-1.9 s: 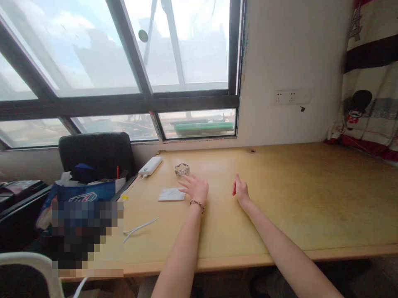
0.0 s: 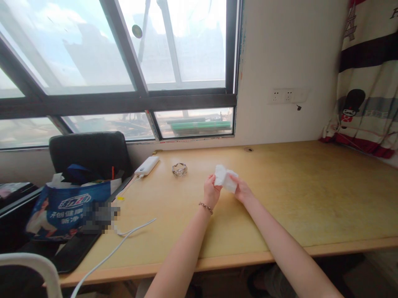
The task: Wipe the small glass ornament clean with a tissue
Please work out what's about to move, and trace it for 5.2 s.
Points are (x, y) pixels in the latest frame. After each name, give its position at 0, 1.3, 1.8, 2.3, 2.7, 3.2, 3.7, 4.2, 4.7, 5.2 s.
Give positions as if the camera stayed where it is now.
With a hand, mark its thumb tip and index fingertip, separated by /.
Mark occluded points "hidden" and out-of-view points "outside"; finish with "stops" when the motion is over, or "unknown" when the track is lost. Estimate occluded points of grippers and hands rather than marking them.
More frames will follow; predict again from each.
left hand: (216, 175)/(219, 175) (227, 182)/(227, 180) (221, 177)/(223, 179) (222, 177)/(223, 180) (218, 176)/(218, 180) (216, 175)/(216, 177) (225, 182)/(225, 181) (225, 182)/(224, 182) (214, 177)/(214, 180) (189, 174)/(182, 169)
right hand: (231, 175)/(228, 175) (229, 180)/(237, 168) (229, 178)/(229, 178) (231, 177)/(230, 180) (236, 174)/(234, 177) (232, 177)/(231, 179) (228, 183)/(229, 180) (228, 183)/(228, 179) (229, 181)/(230, 181) (229, 183)/(229, 183)

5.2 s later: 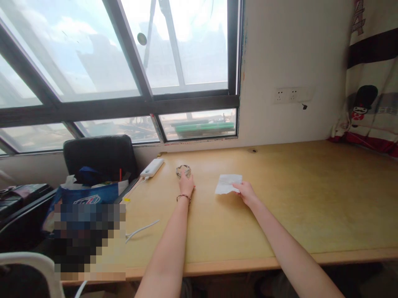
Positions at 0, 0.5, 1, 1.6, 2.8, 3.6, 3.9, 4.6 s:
white tissue: (228, 184) (228, 186) (236, 174) (235, 188) hidden (234, 185) (235, 184) (232, 187)
small round glass ornament: (183, 171) (195, 171) (235, 176) (231, 181) (226, 179) (231, 181) (229, 184) (228, 183)
left hand: (193, 176)/(186, 171) (201, 176)/(198, 174) (235, 189)/(236, 183) (230, 185)/(229, 186) (228, 182)/(227, 185) (236, 189)/(233, 188) (228, 184)/(225, 191) (229, 184)/(228, 187)
right hand: (232, 185)/(233, 186) (233, 181)/(232, 186) (238, 175)/(235, 173) (236, 176)/(234, 182) unknown

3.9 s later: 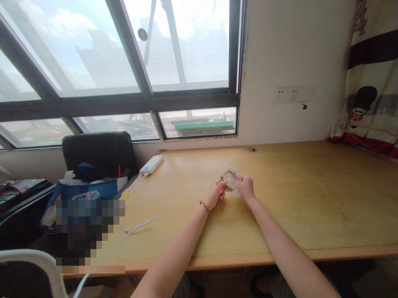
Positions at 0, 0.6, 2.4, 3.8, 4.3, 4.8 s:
white tissue: (234, 181) (231, 184) (232, 186) (233, 190) stops

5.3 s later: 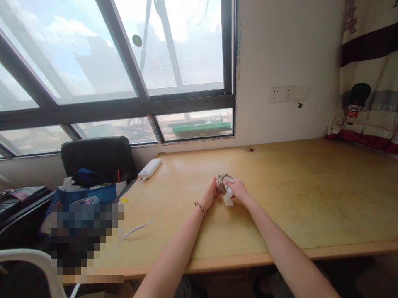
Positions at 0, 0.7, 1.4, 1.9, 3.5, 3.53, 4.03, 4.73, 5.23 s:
white tissue: (228, 193) (225, 187) (230, 186) (230, 196) (234, 196) (233, 196) (232, 199) (226, 182) (219, 183)
small round glass ornament: (224, 184) (221, 181) (224, 186) (224, 188) (225, 183) (225, 183) (223, 190) (237, 173) (226, 176)
left hand: (216, 178)/(227, 188) (219, 179)/(225, 182) (223, 182)/(227, 189) (218, 180)/(225, 191) (227, 186)/(224, 190) (226, 186)/(223, 191) (220, 183)/(220, 193) (229, 192)/(230, 192) (227, 185)/(229, 185)
right hand: (226, 182)/(226, 186) (228, 176)/(229, 178) (229, 183)/(227, 181) (226, 184)/(226, 189) (229, 182)/(231, 188) (229, 182)/(230, 188) (226, 185)/(228, 187) (233, 179)/(235, 175) (229, 178)/(230, 178)

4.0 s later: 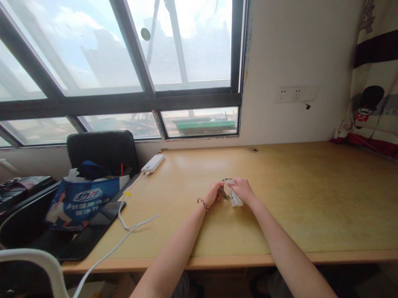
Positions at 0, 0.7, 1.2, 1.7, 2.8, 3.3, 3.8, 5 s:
white tissue: (235, 198) (230, 181) (222, 181) (221, 179) (219, 178) (221, 181) (225, 181) (227, 184)
small round glass ornament: (226, 189) (240, 173) (230, 175) (228, 178) (227, 187) (229, 186) (229, 181) (232, 177)
left hand: (224, 182)/(223, 191) (233, 191)/(233, 191) (231, 183)/(232, 184) (224, 181)/(223, 183) (224, 179)/(225, 186) (223, 178)/(220, 172) (222, 176)/(227, 174) (227, 179)/(232, 180)
right hand: (229, 184)/(231, 186) (237, 178)/(239, 175) (233, 177)/(233, 177) (228, 182)/(232, 183) (234, 177)/(229, 183) (235, 177)/(233, 179) (238, 175)/(236, 178) (241, 173)/(241, 172)

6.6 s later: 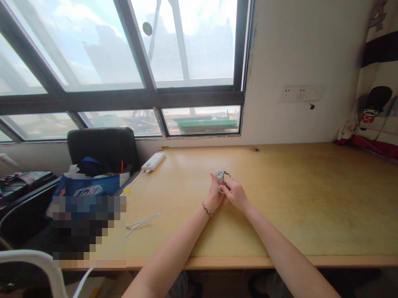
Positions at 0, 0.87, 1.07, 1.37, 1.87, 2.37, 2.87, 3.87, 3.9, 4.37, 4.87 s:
left hand: (213, 174)/(226, 175) (219, 173)/(225, 174) (219, 174)/(225, 175) (214, 171)/(221, 175) (219, 177)/(220, 172) (214, 172)/(221, 175) (216, 172)/(219, 172) (218, 172)/(222, 171) (218, 172)/(222, 171) (216, 171)/(222, 171) (223, 180)/(223, 175)
right hand: (222, 185)/(221, 186) (230, 179)/(225, 182) (229, 180)/(223, 181) (221, 190)/(218, 186) (224, 184)/(221, 188) (222, 191)/(218, 188) (223, 184)/(224, 186) (221, 188)/(219, 182) (221, 188)/(219, 182) (229, 178)/(222, 177) (240, 172)/(230, 176)

